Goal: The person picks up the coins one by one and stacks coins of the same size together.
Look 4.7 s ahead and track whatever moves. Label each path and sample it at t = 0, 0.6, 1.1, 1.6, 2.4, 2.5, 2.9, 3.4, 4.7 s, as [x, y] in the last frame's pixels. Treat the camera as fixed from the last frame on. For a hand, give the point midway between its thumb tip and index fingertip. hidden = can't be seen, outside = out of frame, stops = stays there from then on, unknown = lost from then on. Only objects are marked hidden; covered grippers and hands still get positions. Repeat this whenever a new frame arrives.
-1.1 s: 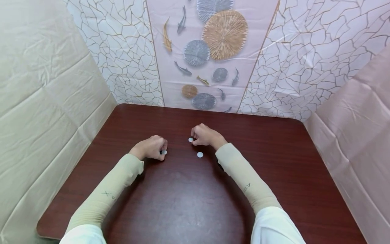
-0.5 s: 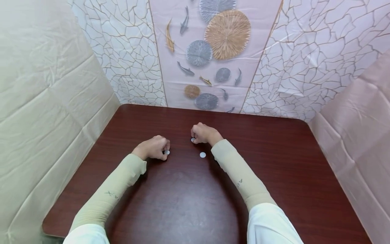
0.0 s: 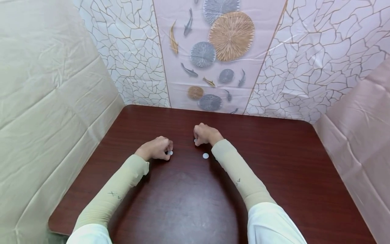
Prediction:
small silver coin: [196, 140] [195, 141] [192, 144] [181, 150] [172, 152] stops
right hand: [201, 142] [200, 143] [196, 145] [186, 151] [178, 154] stops

